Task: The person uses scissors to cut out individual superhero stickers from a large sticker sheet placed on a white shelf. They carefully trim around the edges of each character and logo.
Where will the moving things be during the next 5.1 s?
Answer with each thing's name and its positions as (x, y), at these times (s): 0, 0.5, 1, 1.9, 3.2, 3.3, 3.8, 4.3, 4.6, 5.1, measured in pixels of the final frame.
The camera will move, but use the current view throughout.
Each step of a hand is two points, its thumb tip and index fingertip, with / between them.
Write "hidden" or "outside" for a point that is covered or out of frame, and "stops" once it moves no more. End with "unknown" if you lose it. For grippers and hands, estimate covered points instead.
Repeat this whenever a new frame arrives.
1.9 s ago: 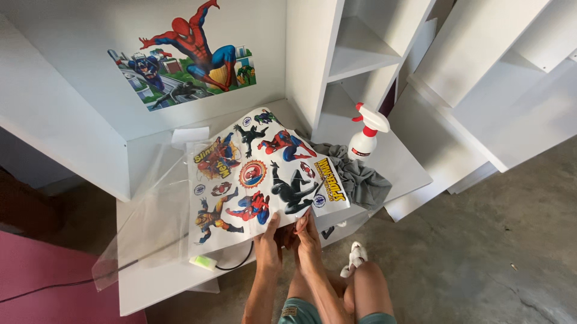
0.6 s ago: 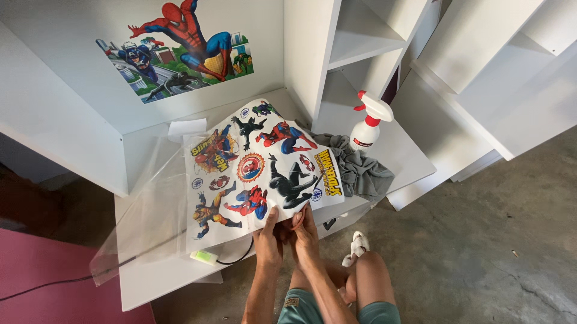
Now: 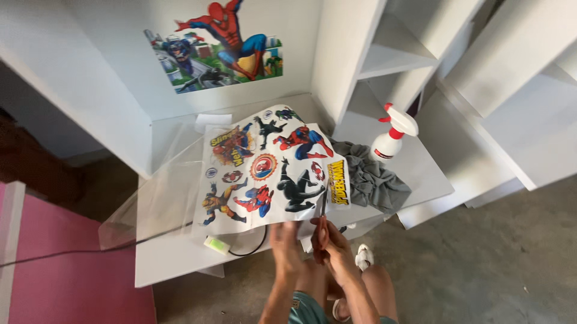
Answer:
orange-handled scissors: (322, 227) (327, 231) (332, 228) (338, 222) (329, 217) (327, 218) (327, 219) (318, 223) (309, 223) (306, 226)
large superhero sticker sheet: (270, 167) (265, 170) (267, 171) (260, 176) (248, 179) stops
left hand: (288, 220)/(291, 219) (303, 201)/(298, 198) (301, 203)/(297, 201) (290, 210)/(282, 205) (278, 213)/(277, 213) (277, 212)/(276, 212) (278, 213)/(276, 212) (278, 212)/(271, 206) (278, 207)/(272, 201) (274, 210)/(273, 214)
right hand: (321, 229)/(309, 223) (325, 234)/(323, 243) (330, 236)/(327, 239) (347, 236)/(329, 231) (335, 227)/(334, 227) (333, 228)/(330, 228) (333, 229)/(336, 229) (322, 234)/(314, 232) (309, 236)/(299, 231) (309, 240)/(293, 230)

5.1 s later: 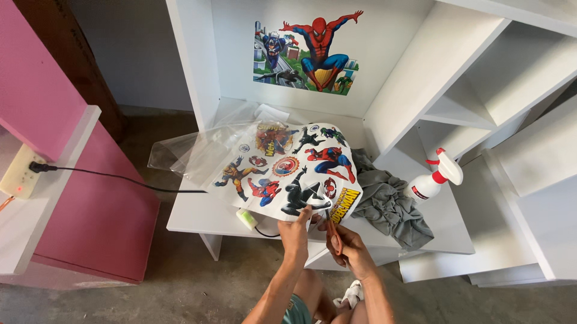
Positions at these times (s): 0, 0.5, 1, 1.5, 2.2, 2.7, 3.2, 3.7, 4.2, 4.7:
right hand: (331, 244)/(319, 231) (325, 238)/(314, 227) (325, 235)/(317, 228) (328, 241)/(315, 228) (320, 234)/(311, 232) (317, 236)/(312, 236) (320, 236)/(312, 234) (325, 237)/(322, 233) (330, 237)/(341, 242) (335, 239)/(344, 240)

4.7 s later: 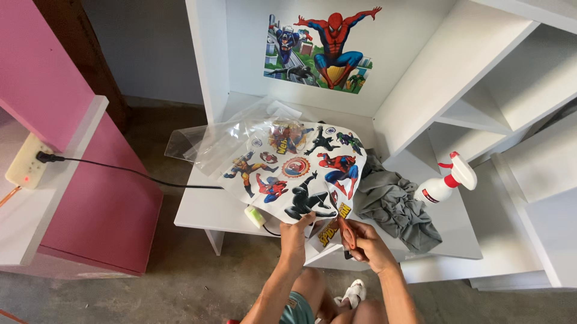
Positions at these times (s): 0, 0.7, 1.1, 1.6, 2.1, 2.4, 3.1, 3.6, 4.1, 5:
orange-handled scissors: (343, 227) (344, 219) (343, 218) (342, 216) (339, 215) (339, 216) (335, 212) (334, 211) (340, 212) (302, 293)
left hand: (312, 213)/(309, 208) (312, 214)/(307, 206) (313, 216)/(310, 214) (315, 218)/(311, 211) (316, 219)/(313, 213) (315, 220)/(313, 214) (314, 223)/(307, 211) (314, 224)/(308, 215) (313, 214)/(316, 215) (280, 209)/(287, 210)
right hand: (343, 240)/(352, 241) (343, 229)/(350, 231) (341, 228)/(351, 229) (341, 226)/(351, 228) (336, 219)/(345, 227) (335, 219)/(342, 226) (333, 215)/(341, 222) (333, 215)/(342, 222) (339, 205)/(337, 229) (286, 292)/(288, 320)

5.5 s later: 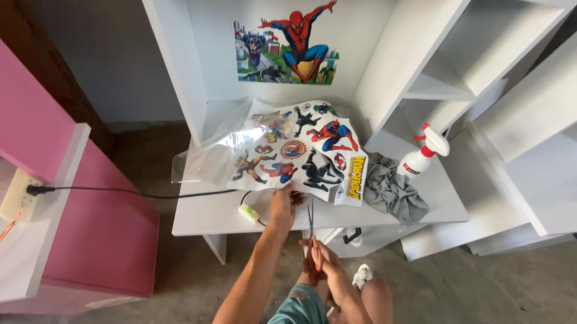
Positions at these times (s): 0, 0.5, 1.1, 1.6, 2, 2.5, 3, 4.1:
orange-handled scissors: (313, 243) (307, 219) (313, 206) (316, 207) (315, 208) (316, 206) (318, 204) (317, 199)
large superhero sticker sheet: (297, 153) (298, 144) stops
left hand: (293, 181)/(296, 182) (301, 176)/(291, 180) stops
right hand: (314, 247)/(299, 243) (306, 218)/(294, 217) (312, 208)/(309, 216) (315, 210)/(303, 206) (314, 209)/(307, 213) (315, 207)/(304, 206) (317, 211)/(326, 220) (313, 201)/(310, 202)

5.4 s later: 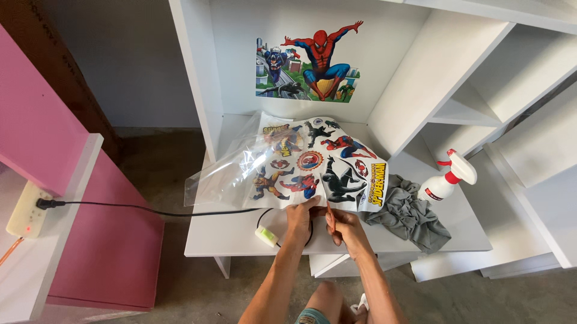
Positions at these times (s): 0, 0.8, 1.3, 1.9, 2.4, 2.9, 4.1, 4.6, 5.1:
orange-handled scissors: (330, 215) (325, 215) (322, 214) (317, 217) (316, 222) (320, 225) (320, 231) stops
large superhero sticker sheet: (314, 163) (312, 160) (315, 159) (313, 164) (308, 171) (308, 176) (306, 181) stops
clear plastic sleeve: (234, 171) (234, 171) (232, 169) (228, 192) (228, 213) (224, 217) (214, 229) stops
left hand: (321, 198)/(317, 200) (317, 201)/(314, 199) (287, 202)/(310, 170) (304, 198)/(316, 182) (306, 207)/(318, 193) (309, 213)/(318, 199) (307, 220)/(317, 206) stops
right hand: (325, 216)/(322, 217) (320, 214)/(317, 219) (319, 214)/(312, 209) (315, 214)/(307, 210) (315, 212)/(315, 223) (318, 215)/(319, 228) (318, 223)/(317, 233) (317, 223)/(321, 235) (319, 224)/(323, 234)

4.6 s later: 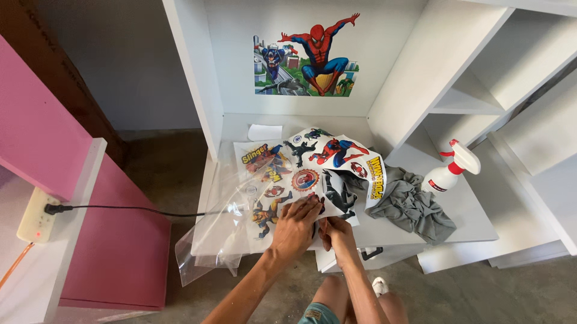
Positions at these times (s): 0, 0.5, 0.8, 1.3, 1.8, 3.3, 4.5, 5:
orange-handled scissors: (324, 228) (325, 232) (325, 232) (323, 233) hidden (347, 207) (350, 194) (347, 198)
large superhero sticker sheet: (309, 179) (310, 182) (311, 184) (310, 185) (310, 186) (298, 183) stops
black Spider-Man sticker cutout: hidden hidden hidden hidden hidden (327, 212) (321, 206) (298, 210)
left hand: (315, 219)/(321, 204) (311, 222)/(321, 208) (311, 223)/(321, 210) (309, 224)/(319, 211) (308, 226)/(318, 213) (318, 234)/(317, 234) (317, 214)/(318, 225) (281, 217)/(279, 216)
right hand: (322, 221)/(327, 234) (324, 222)/(328, 233) (325, 224)/(328, 232) (323, 226)/(324, 232) (323, 226)/(323, 230) (342, 214)/(341, 217) (356, 196)/(344, 205) (345, 201)/(348, 207)

